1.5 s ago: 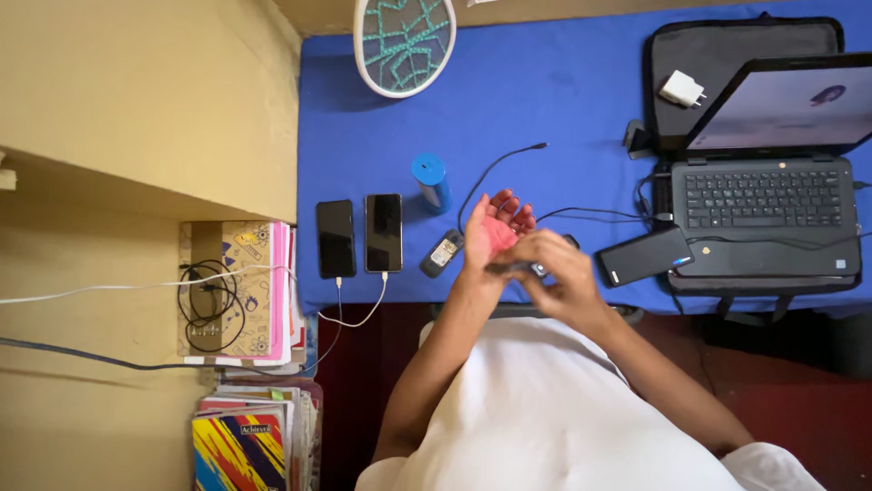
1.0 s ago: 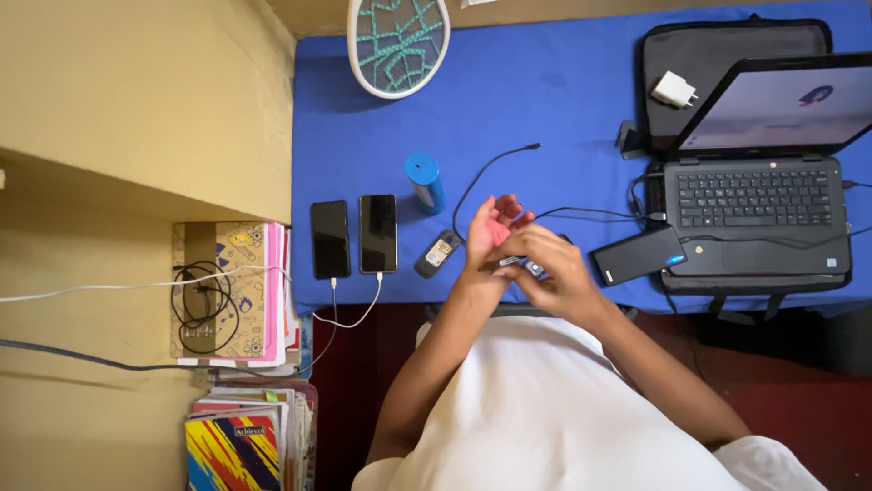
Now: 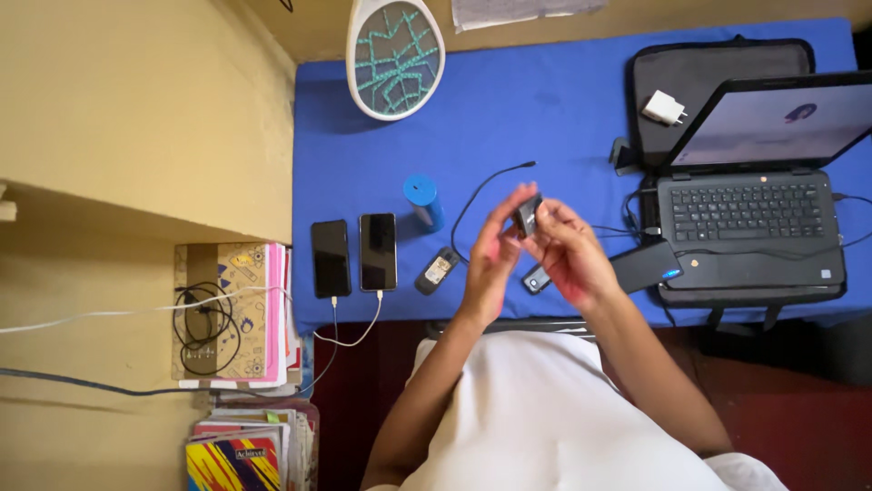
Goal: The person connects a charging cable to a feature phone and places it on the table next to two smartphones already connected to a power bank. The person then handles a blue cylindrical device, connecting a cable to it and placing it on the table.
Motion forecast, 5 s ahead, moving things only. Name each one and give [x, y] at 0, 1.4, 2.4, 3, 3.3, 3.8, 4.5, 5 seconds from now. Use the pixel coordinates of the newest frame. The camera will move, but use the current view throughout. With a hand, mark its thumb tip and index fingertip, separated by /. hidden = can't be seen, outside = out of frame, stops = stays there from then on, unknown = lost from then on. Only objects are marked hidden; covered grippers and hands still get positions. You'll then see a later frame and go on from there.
black feature phone: [436, 270] [436, 270] [441, 267] [457, 275] [462, 277] [474, 258] [466, 298] [466, 317]
small flat phone battery: [529, 214] hidden [538, 263] [541, 259] [547, 262] [558, 267] [518, 281] [524, 298]
left hand: [517, 238]/[524, 192] [452, 212]/[508, 180] [462, 288]/[425, 270] [471, 293]/[443, 266] [470, 288]/[462, 284] [529, 285]/[502, 238] [509, 283]/[492, 267] [514, 300]/[496, 282]
right hand: [547, 210]/[535, 206] [478, 276]/[469, 230] [553, 233]/[527, 260] [561, 254]/[529, 261] [566, 237]/[557, 269] [569, 235]/[550, 274] [524, 282]/[547, 266] [530, 305]/[558, 300]

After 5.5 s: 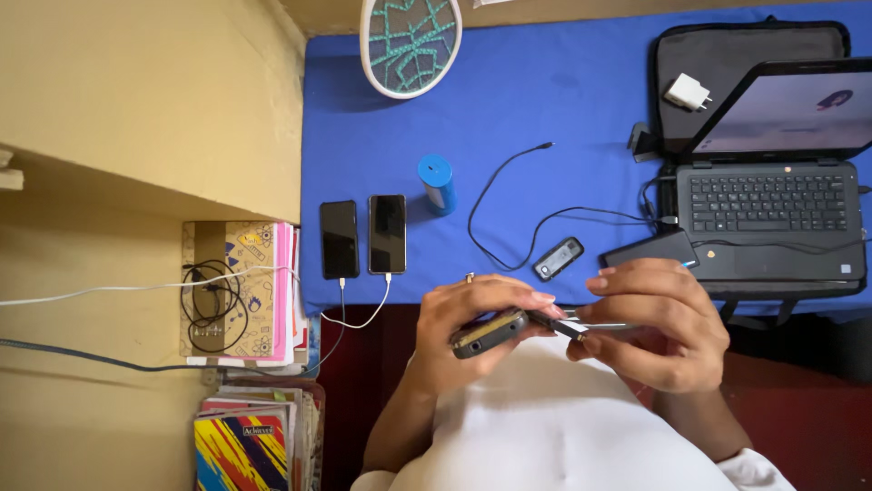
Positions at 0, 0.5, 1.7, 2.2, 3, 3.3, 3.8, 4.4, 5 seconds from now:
black feature phone: [489, 333] [500, 337] [499, 317] [498, 314] [485, 236] [502, 238] [495, 234] [460, 235] [472, 229]
small flat phone battery: [559, 325] [564, 325] [563, 315] [562, 310] [633, 275] [597, 281] [548, 291] [587, 271] [538, 241]
left hand: [548, 331]/[536, 301] [543, 324]/[542, 301] [548, 321]/[541, 287] [543, 317]/[537, 284] [444, 211]/[521, 180] [469, 214]/[546, 190] [455, 209]/[531, 183] [411, 209]/[493, 177] [435, 201]/[495, 177]
right hand: [556, 352]/[593, 338] [555, 341]/[603, 336] [554, 333]/[598, 321] [555, 334]/[594, 318] [649, 236]/[620, 273] [531, 285]/[511, 266] [519, 274]/[506, 257] [598, 269]/[594, 235] [550, 262]/[545, 233]

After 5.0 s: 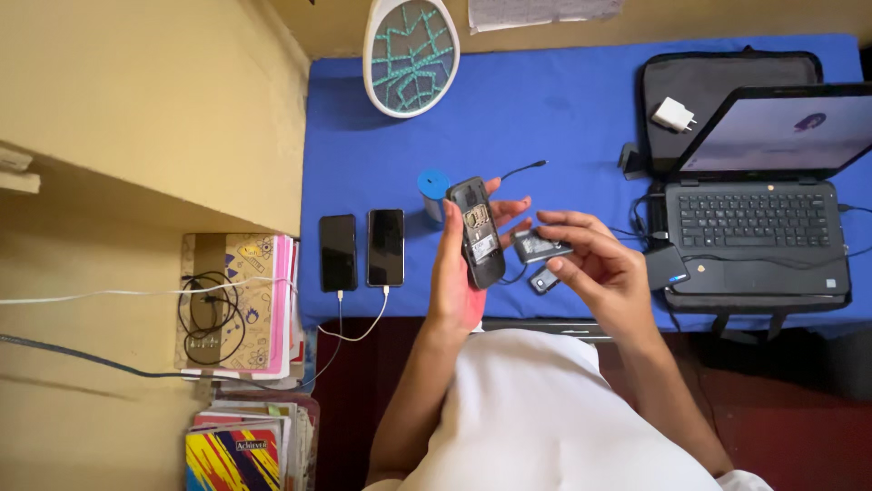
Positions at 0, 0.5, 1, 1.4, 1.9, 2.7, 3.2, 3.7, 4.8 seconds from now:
black feature phone: [477, 233] [496, 239] [497, 243] [481, 235] [461, 252] [490, 213] [491, 224] [489, 237] [486, 203]
small flat phone battery: [540, 245] [504, 240] [501, 237] [484, 238] [465, 257] [491, 215] [492, 224] [490, 237] hidden
black phone back cover: [546, 278] [546, 278] [546, 278] [546, 278] [546, 278] [548, 210] [565, 192] [565, 217] [511, 217]
left hand: [442, 206]/[498, 185] [469, 200]/[524, 200] [469, 207]/[520, 207] [463, 203]/[503, 202] [475, 236]/[479, 223] [462, 186]/[509, 188] [460, 191]/[511, 190] [457, 204]/[509, 201] [452, 207]/[498, 174]
right hand: [552, 265]/[547, 237] [522, 232]/[515, 218] [505, 240]/[499, 211] [500, 277]/[482, 248] [535, 198]/[533, 202] [542, 212]/[550, 213] [560, 170]/[546, 188] [564, 192]/[562, 200] [493, 242]/[507, 206]

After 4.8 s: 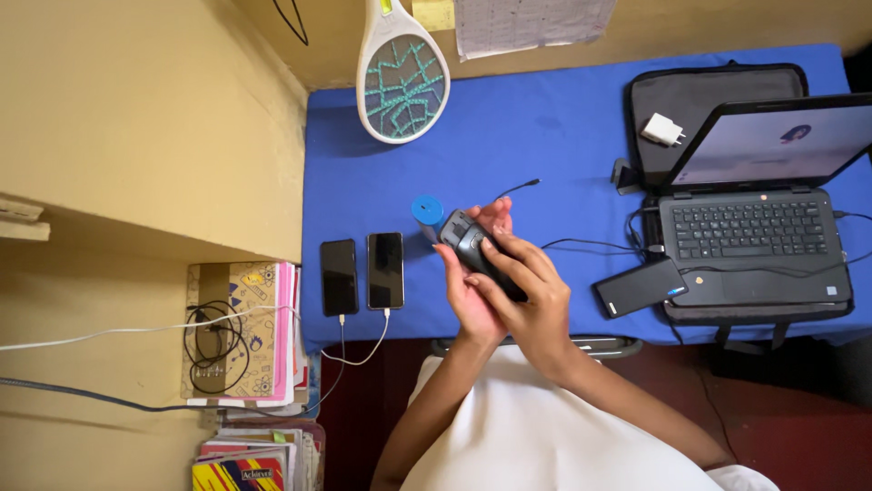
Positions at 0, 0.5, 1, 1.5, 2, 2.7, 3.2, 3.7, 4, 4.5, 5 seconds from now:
black feature phone: [467, 240] [471, 245] [468, 252] [468, 259] [465, 266] [476, 259] [483, 262] [492, 238] [472, 293] [483, 276] [471, 261]
black phone back cover: [488, 259] [479, 255] [473, 258] [467, 261] [461, 267] [473, 258] [480, 255] [490, 227] [472, 284] hidden hidden
black charging cable: [548, 245] [548, 245] [548, 245] [548, 245] [548, 245] [548, 245] [548, 245] [548, 245] [548, 245] [513, 231] [502, 44]
left hand: [433, 245]/[479, 210] [437, 255]/[437, 202] [434, 262]/[448, 212] [435, 268]/[459, 233] [429, 277]/[458, 240] [458, 271]/[494, 228] [446, 241]/[469, 223] [459, 217]/[477, 205] [447, 264]/[458, 258] [462, 253]/[479, 255] [449, 226]/[477, 239]
right hand: [475, 279]/[487, 243] [482, 285]/[487, 250] [478, 298]/[485, 262] [477, 301]/[482, 266] [472, 309]/[475, 273] [493, 286]/[486, 246] [560, 216]/[528, 191] [517, 256]/[508, 238] [507, 221]/[499, 239] [516, 167]/[526, 177] [535, 195]/[525, 191]

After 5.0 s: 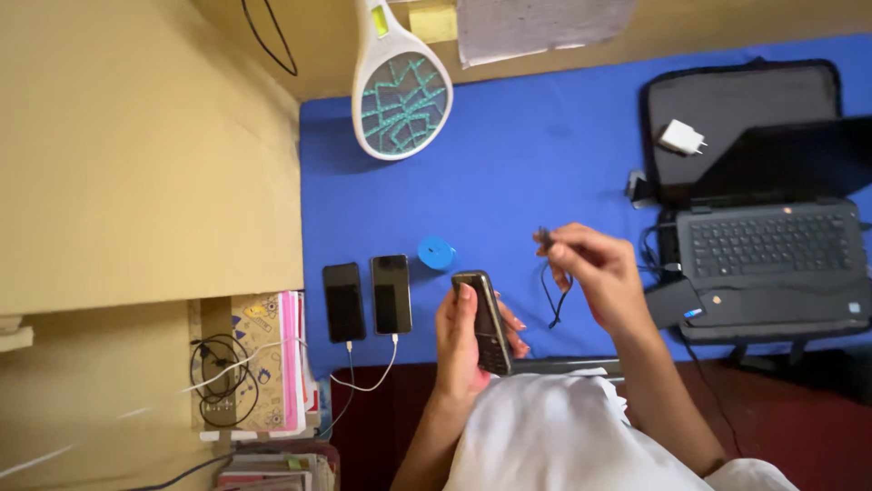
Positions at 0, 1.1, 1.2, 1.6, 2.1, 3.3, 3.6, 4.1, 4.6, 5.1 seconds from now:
black feature phone: [484, 323] [503, 406] [503, 404] [500, 402] [502, 421] [509, 381] [504, 392] [510, 385] [513, 385] [509, 376]
black charging cable: [553, 323] hidden outside outside outside hidden hidden hidden hidden hidden
left hand: [460, 287]/[490, 296] [491, 361]/[520, 367] [495, 362]/[521, 365] [497, 357]/[520, 363] [509, 384]/[529, 381] [518, 344]/[540, 325] [465, 329]/[551, 310] [467, 311]/[557, 323] [472, 313]/[562, 317] [477, 306]/[551, 328]
right hand: [554, 249]/[543, 243] [559, 404]/[564, 390] [562, 406]/[569, 392] [577, 410]/[567, 394] [586, 435]/[566, 421] [560, 349]/[553, 344] [553, 346]/[547, 336] [556, 350]/[556, 343] [560, 348]/[560, 335] [557, 346]/[581, 327]

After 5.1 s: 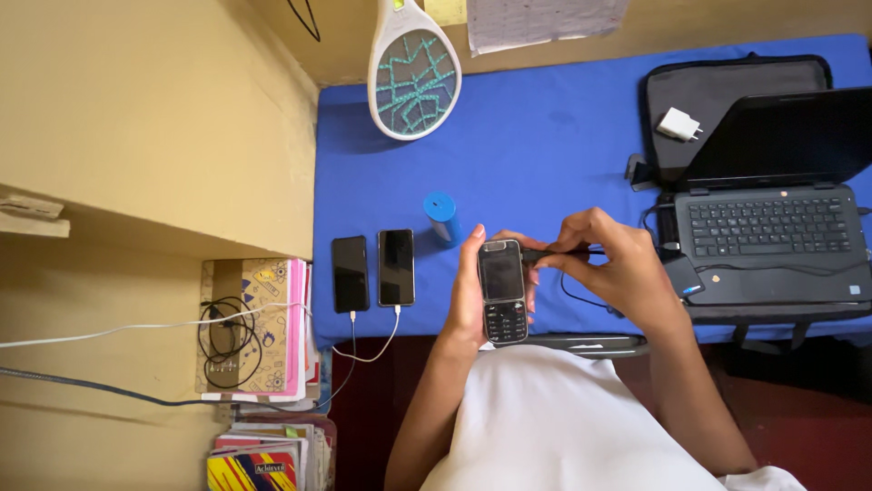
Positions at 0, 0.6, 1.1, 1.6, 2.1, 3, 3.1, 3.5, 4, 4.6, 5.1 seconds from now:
black feature phone: [503, 292] [493, 296] [500, 343] [501, 347] [495, 332] [504, 283] stops
black charging cable: [567, 292] [562, 290] [557, 257] [553, 270] [551, 271] [586, 249] stops
left hand: [473, 226]/[541, 246] [473, 237]/[529, 255] [479, 289]/[522, 304] [480, 293]/[522, 305] [472, 280]/[515, 292] [477, 229]/[526, 241] stops
right hand: [546, 260]/[568, 237] [559, 266]/[554, 253] [550, 304]/[542, 294] [557, 304]/[556, 274] [570, 279]/[568, 261] [528, 296]/[511, 295] [530, 293]/[512, 294] [530, 297]/[514, 300] stops

